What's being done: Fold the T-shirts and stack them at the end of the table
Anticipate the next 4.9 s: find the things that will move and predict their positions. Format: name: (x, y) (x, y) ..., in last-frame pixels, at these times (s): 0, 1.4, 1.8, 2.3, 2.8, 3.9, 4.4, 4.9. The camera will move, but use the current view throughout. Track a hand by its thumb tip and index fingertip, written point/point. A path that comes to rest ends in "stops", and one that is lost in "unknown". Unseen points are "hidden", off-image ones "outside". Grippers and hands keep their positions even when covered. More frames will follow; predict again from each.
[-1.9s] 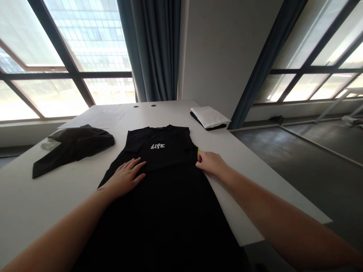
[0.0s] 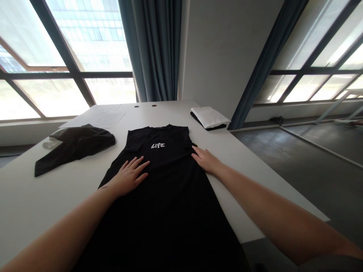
black printed T-shirt: (163, 189) (161, 196) (161, 199) (162, 190) (160, 185) (162, 173) stops
left hand: (147, 174)/(149, 162) (149, 216)/(160, 193) (159, 203)/(165, 183) (149, 149)/(144, 142) (134, 138)/(131, 136) (132, 129)/(133, 130) (153, 133)/(146, 129) (153, 132)/(151, 127)
right hand: (191, 156)/(190, 148) (192, 217)/(179, 193) (183, 188)/(175, 173) (177, 145)/(178, 138) unknown

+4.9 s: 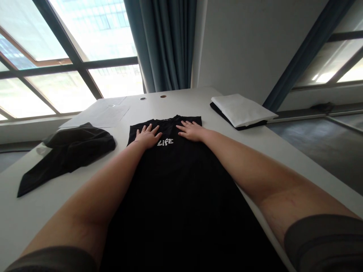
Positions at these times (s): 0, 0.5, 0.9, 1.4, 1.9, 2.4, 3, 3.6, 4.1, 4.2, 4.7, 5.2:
black printed T-shirt: (175, 185) (173, 197) (173, 211) (173, 219) (176, 218) (176, 213) (177, 226) (176, 225) (179, 219) (178, 218) (179, 217) (178, 214)
left hand: (162, 132)/(159, 125) (176, 183)/(176, 162) (176, 203)/(175, 179) (174, 194)/(178, 176) (174, 179)/(170, 162) (180, 194)/(179, 171) outside/(210, 251) (186, 210)/(185, 185) (178, 176)/(178, 160) (176, 174)/(177, 158) (168, 166)/(165, 152) (155, 158)/(145, 149)
right hand: (178, 133)/(177, 125) (178, 176)/(175, 158) (182, 198)/(181, 172) outside/(179, 240) outside (199, 193)/(192, 172) (198, 192)/(190, 170) (197, 197)/(191, 172) (190, 223)/(184, 185) (189, 227)/(183, 187) (191, 225)/(182, 187) (192, 225)/(183, 187)

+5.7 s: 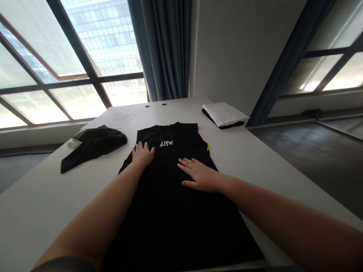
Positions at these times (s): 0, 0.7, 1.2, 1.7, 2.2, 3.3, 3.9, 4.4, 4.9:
black printed T-shirt: (173, 185) (173, 184) (173, 184) (173, 184) (173, 185) (172, 186) (166, 192) (161, 190) (162, 182)
left hand: (154, 147)/(146, 142) (154, 148)/(147, 142) (159, 149)/(153, 143) (157, 147)/(152, 140) (156, 145)/(150, 140) (147, 165)/(150, 154) (105, 233)/(103, 207) (93, 229)/(98, 207) (88, 249)/(92, 247)

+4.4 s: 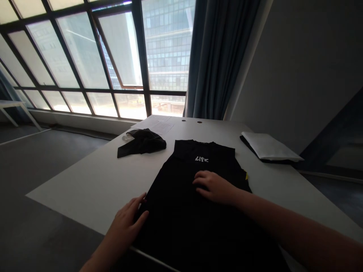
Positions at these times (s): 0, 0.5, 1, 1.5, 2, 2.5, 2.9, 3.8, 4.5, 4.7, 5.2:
black printed T-shirt: (200, 200) (194, 193) (200, 194) (217, 201) (214, 200) (210, 192) (208, 192) (210, 199) (201, 195) stops
left hand: (144, 210)/(146, 194) (136, 225)/(137, 225) (150, 232)/(152, 227) (202, 268)/(205, 265) (198, 255)/(207, 225) (190, 252)/(198, 221) (183, 248)/(193, 223) outside (218, 261)/(218, 268) (205, 269)/(210, 259) (207, 265)/(209, 258)
right hand: (196, 190)/(191, 184) (171, 146)/(173, 143) (175, 142)/(176, 140) (201, 143)/(200, 143) (193, 148)/(195, 143) (189, 143)/(191, 139) (189, 142)/(191, 138) (228, 150)/(225, 149) (213, 139)/(211, 139) (202, 146)/(203, 141) (203, 147)/(203, 145)

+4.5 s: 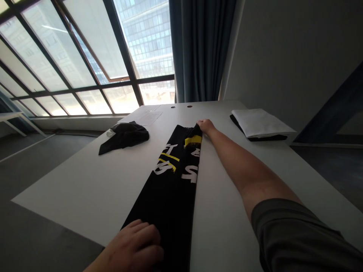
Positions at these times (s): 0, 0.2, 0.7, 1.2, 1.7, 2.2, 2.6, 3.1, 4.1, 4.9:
black printed T-shirt: (175, 184) (174, 183) (174, 181) (176, 181) (177, 179) (177, 177) (175, 178) (171, 179) (180, 176) (183, 172)
left hand: (161, 255)/(163, 261) (156, 260)/(162, 250) (159, 256)/(164, 248) (160, 244)/(177, 223) (162, 240)/(176, 225) (165, 227)/(176, 223) (124, 226)/(145, 215) (133, 208)/(149, 199) (156, 186)/(153, 189) (161, 173)/(158, 175)
right hand: (196, 123)/(196, 123) (186, 132)/(188, 127) (185, 133)/(187, 131) (187, 132)/(187, 127) (187, 136)/(185, 131) (189, 132)/(188, 128) (185, 199)/(168, 196) (193, 221)/(173, 203) (199, 185)/(205, 192) (202, 178)/(202, 176)

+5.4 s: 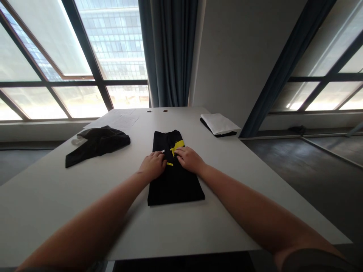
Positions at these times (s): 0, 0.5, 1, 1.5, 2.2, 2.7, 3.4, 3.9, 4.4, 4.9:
black printed T-shirt: (173, 168) (173, 169) (173, 168) (174, 171) (174, 175) (173, 173) (174, 176) (173, 173) stops
left hand: (165, 162)/(166, 158) (157, 150)/(155, 151) (165, 154)/(165, 148) (161, 142)/(162, 140) (156, 132)/(155, 132) (164, 136)/(162, 133) (159, 133)/(157, 129) (156, 129)/(157, 126) (156, 155)/(160, 154) (164, 147)/(166, 142)
right hand: (178, 158)/(173, 154) (176, 153)/(174, 150) (170, 157)/(168, 150) (173, 135)/(171, 133) (171, 132)/(170, 131) (167, 136)/(166, 134) (171, 131)/(171, 129) (174, 127)/(174, 124) (185, 150)/(178, 149) (179, 146)/(172, 139)

